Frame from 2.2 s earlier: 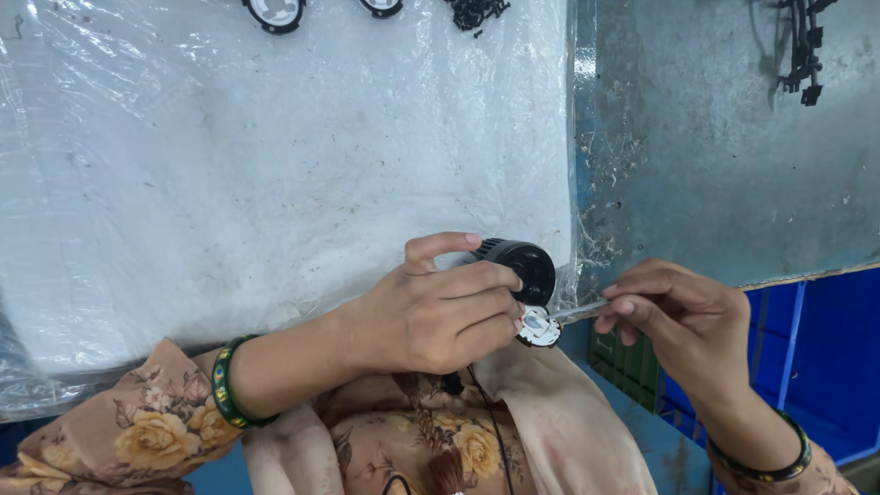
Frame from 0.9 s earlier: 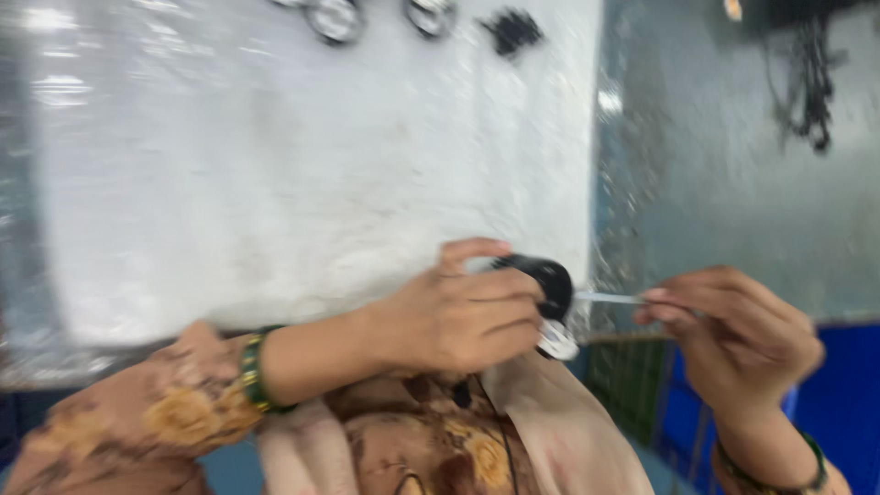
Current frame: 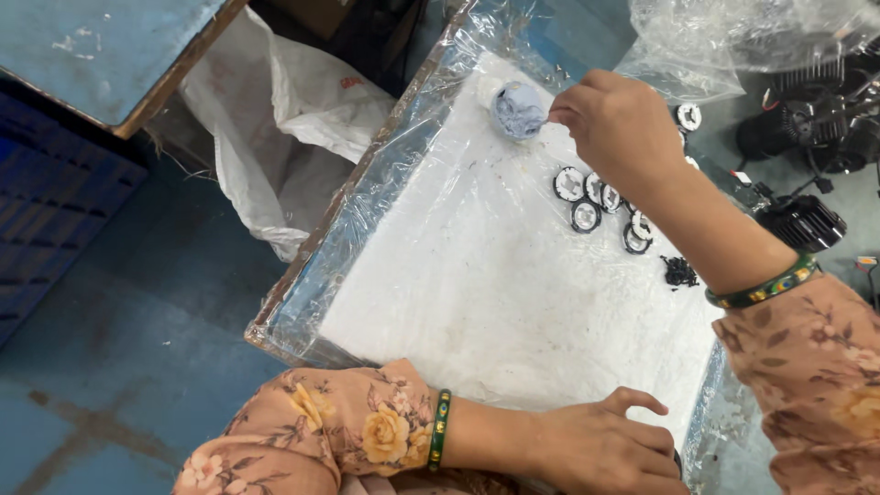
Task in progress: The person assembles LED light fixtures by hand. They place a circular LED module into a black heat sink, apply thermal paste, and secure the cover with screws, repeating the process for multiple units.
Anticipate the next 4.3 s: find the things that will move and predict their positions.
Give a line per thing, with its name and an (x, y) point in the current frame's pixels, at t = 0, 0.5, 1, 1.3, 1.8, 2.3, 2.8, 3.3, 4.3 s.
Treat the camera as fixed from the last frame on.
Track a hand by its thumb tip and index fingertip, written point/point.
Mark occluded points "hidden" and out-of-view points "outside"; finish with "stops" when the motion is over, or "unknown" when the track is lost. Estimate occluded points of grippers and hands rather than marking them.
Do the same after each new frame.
black cylindrical heat sink with wired LED chip: (675, 465) (642, 476) (616, 471) (609, 466) (607, 464) (606, 466) (613, 473) (607, 472) (603, 468)
round black and white LED holder: hidden hidden (639, 489) (630, 482) (628, 480) (626, 477) (649, 490) (650, 494) (626, 470)
left hand: outside outside (606, 481)/(608, 458) (601, 472)/(618, 453) (611, 486)/(624, 462) (615, 490)/(630, 465) (612, 485)/(643, 464) (609, 491)/(655, 475) outside/(631, 444)
right hand: (552, 113)/(557, 110) (695, 318)/(705, 283) outside/(657, 486) (620, 494)/(651, 480) (628, 482)/(643, 460) (624, 480)/(648, 466) outside/(656, 466) (556, 486)/(632, 445) outside

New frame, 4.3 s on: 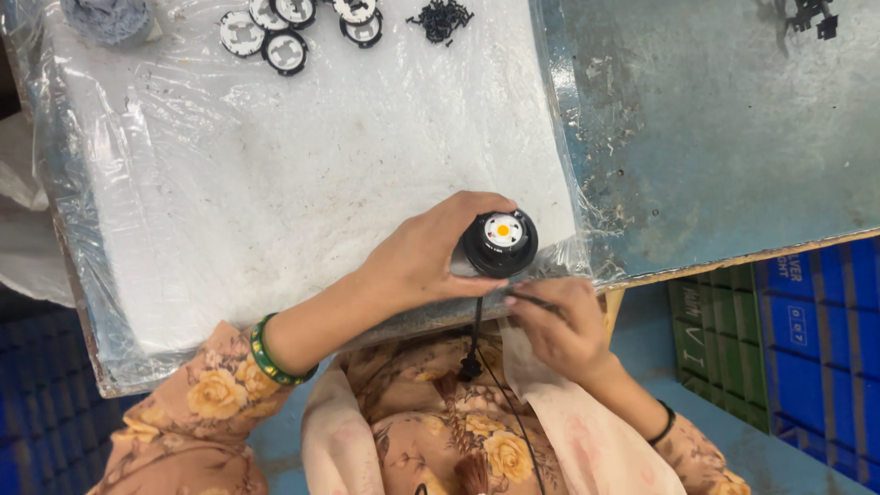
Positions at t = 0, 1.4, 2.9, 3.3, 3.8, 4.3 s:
black cylindrical heat sink with wired LED chip: (499, 243) (503, 229) (525, 261) (528, 261) (509, 243) (506, 242)
round black and white LED holder: (503, 230) (443, 113) (467, 69) stops
left hand: (501, 286)/(506, 204) (452, 163)/(427, 110) (510, 310)/(508, 214) (510, 307)/(509, 219) (504, 286)/(506, 215) (496, 299)/(495, 217)
right hand: (521, 302)/(516, 292) (514, 275)/(503, 277) (539, 314)/(528, 311) (532, 312)/(522, 313) (549, 282)/(561, 265) (520, 276)/(524, 239)

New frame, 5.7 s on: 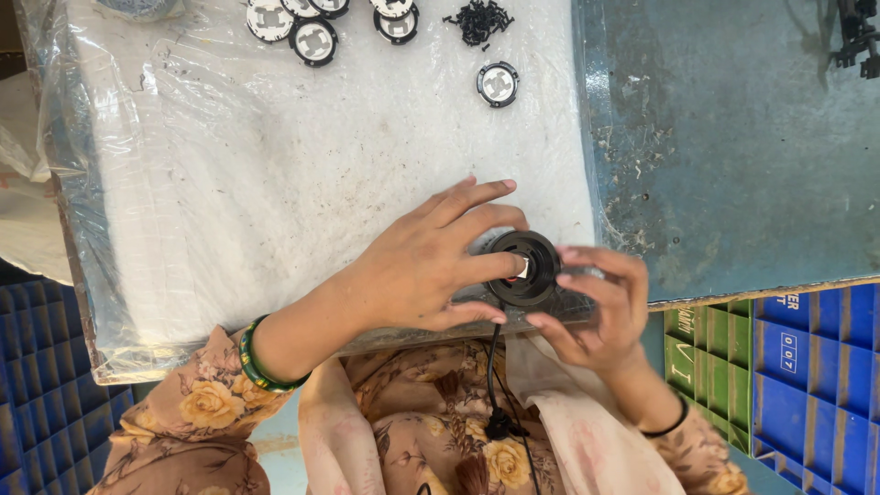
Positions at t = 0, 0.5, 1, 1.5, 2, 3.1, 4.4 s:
black cylindrical heat sink with wired LED chip: (521, 269) (509, 249) (518, 266) (520, 268) (521, 276) (513, 272) (522, 276)
round black and white LED holder: (496, 84) (496, 84) (496, 84) (496, 84) (496, 84) (493, 85) (526, 272)
left hand: (503, 326)/(513, 268) (505, 300)/(497, 249) (504, 314)/(505, 258) (509, 317)/(508, 267) (493, 320)/(513, 265) (485, 117)/(494, 60) (507, 314)/(502, 283)
right hand: (531, 312)/(567, 280) (505, 314)/(504, 312) (521, 315)/(524, 314) (515, 322)/(515, 323) (495, 321)/(551, 229) (483, 304)/(528, 237) (486, 310)/(527, 236)

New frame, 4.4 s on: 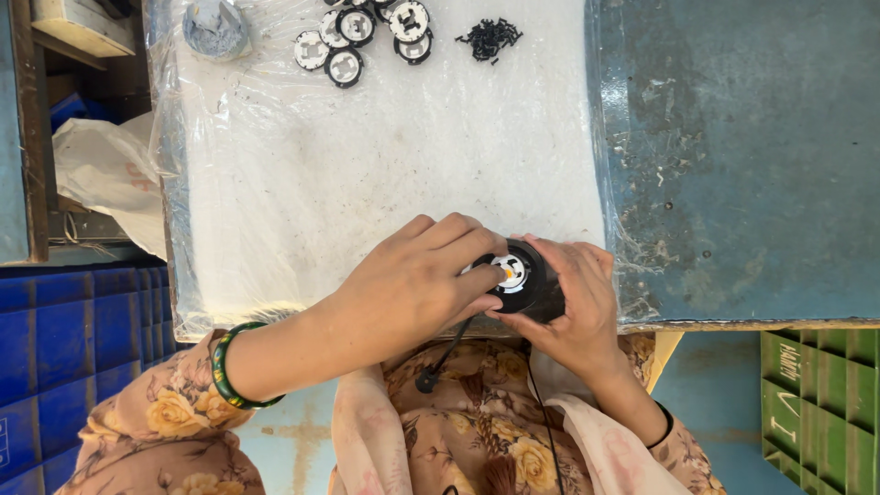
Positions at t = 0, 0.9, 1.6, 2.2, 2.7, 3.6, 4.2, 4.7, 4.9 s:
black cylindrical heat sink with wired LED chip: (524, 281) (527, 285) (527, 285) (531, 285) (530, 283) (532, 285) (533, 286) (532, 291) (539, 296)
left hand: (492, 313)/(489, 283) (486, 295)/(496, 276) (481, 290)/(498, 271) (485, 289)/(495, 270) (481, 289)/(492, 265) (496, 299)/(501, 279) (493, 291)/(505, 263) (498, 289)/(515, 252) (500, 291)/(508, 268)
right hand: (489, 312)/(528, 240) (489, 313)/(530, 240) (487, 313)/(529, 241) (490, 313)/(531, 241) (490, 312)/(530, 242) (491, 312)/(534, 241) (491, 312)/(531, 240) (490, 312)/(537, 253) (492, 314)/(543, 271)

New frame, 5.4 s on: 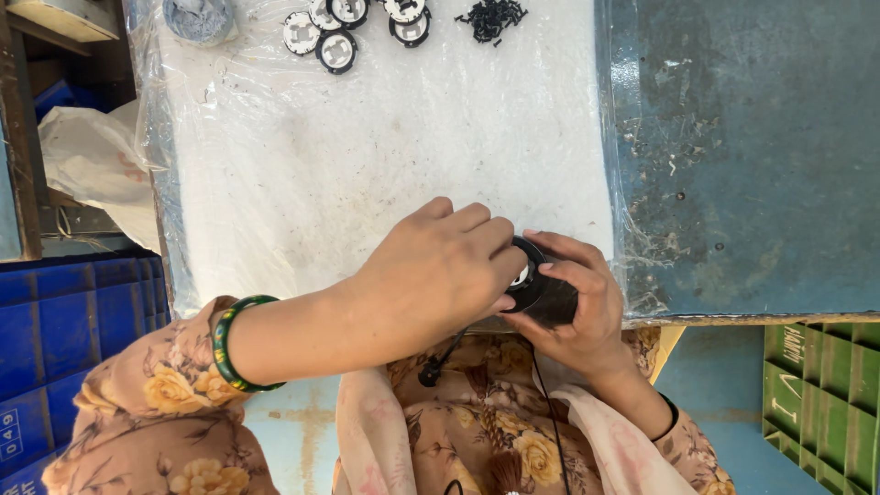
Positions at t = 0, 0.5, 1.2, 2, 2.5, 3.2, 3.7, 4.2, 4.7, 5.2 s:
left hand: (499, 309)/(492, 275) (481, 291)/(491, 279) (496, 288)/(502, 271) (486, 286)/(495, 273) (490, 290)/(504, 273) (500, 281)/(528, 242) (484, 294)/(518, 246) (495, 295)/(523, 248) (494, 283)/(524, 249) (494, 298)/(498, 271)

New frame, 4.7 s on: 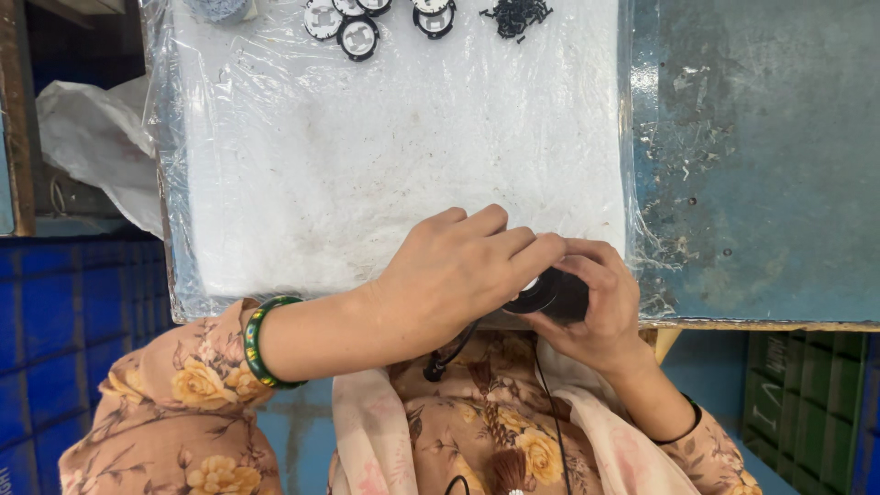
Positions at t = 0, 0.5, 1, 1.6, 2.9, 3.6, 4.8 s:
left hand: (508, 281)/(541, 247) (508, 296)/(514, 269) (496, 293)/(506, 275) (508, 294)/(512, 279) (508, 300)/(516, 274) (508, 307)/(510, 277) (503, 301)/(503, 273)
right hand: (511, 304)/(565, 258) (520, 308)/(536, 266) (511, 305)/(557, 254) stops

